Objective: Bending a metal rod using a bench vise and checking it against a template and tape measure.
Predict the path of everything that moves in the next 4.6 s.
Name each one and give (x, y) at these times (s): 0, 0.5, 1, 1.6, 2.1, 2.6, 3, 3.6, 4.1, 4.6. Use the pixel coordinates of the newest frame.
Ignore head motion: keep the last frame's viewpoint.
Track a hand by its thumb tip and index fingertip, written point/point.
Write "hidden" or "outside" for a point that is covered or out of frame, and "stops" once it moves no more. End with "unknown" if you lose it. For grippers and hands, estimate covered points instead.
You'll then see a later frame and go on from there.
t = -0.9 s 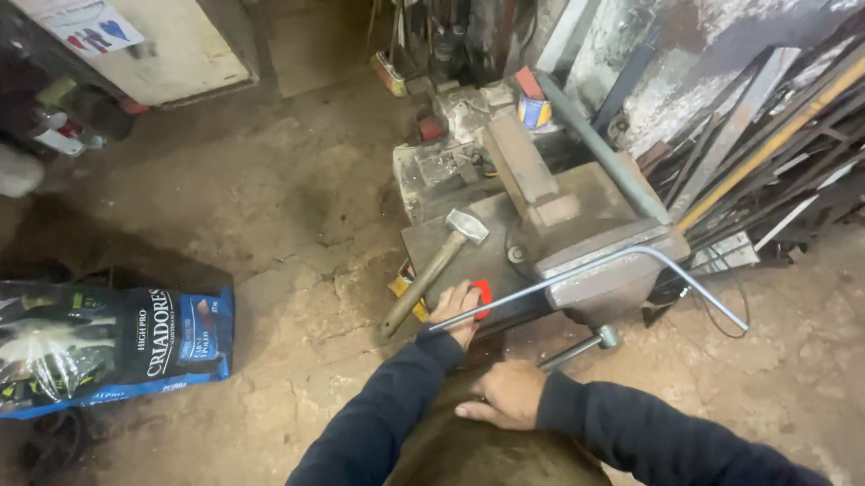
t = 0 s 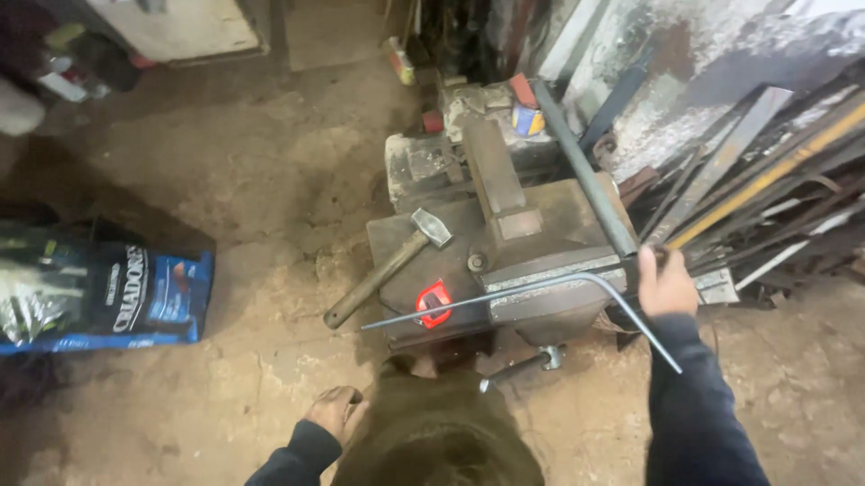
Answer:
grey metal pipe: (587, 173) (641, 307) (601, 352) (523, 440) outside (332, 412) (355, 382) (316, 333) (325, 301) (339, 328)
thin bent metal rod: (541, 283) (541, 283) (541, 283) (541, 283) (541, 283) (541, 283) (541, 283) (518, 130) (497, 73) (430, 66)
left hand: (364, 404)/(355, 400) (358, 449)/(348, 444) outside outside/(348, 477) unknown
right hand: (640, 254)/(655, 254) (649, 397)/(650, 400) unknown

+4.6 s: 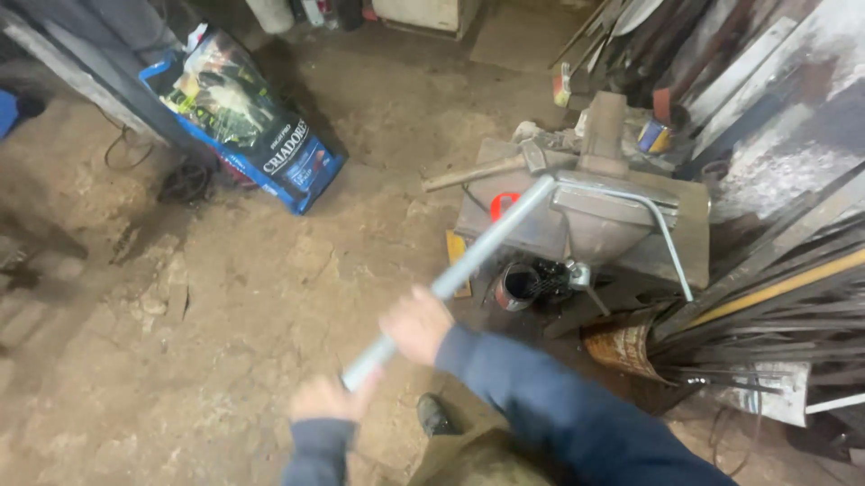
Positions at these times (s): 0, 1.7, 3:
grey metal pipe: (450, 279) (511, 441) outside
thin bent metal rod: (612, 192) (754, 322) (754, 322)
left hand: (373, 365)/(333, 374) (377, 405)/(375, 396) (598, 244)/(590, 242)
right hand: (393, 326)/(394, 326) (486, 449)/(493, 436) outside

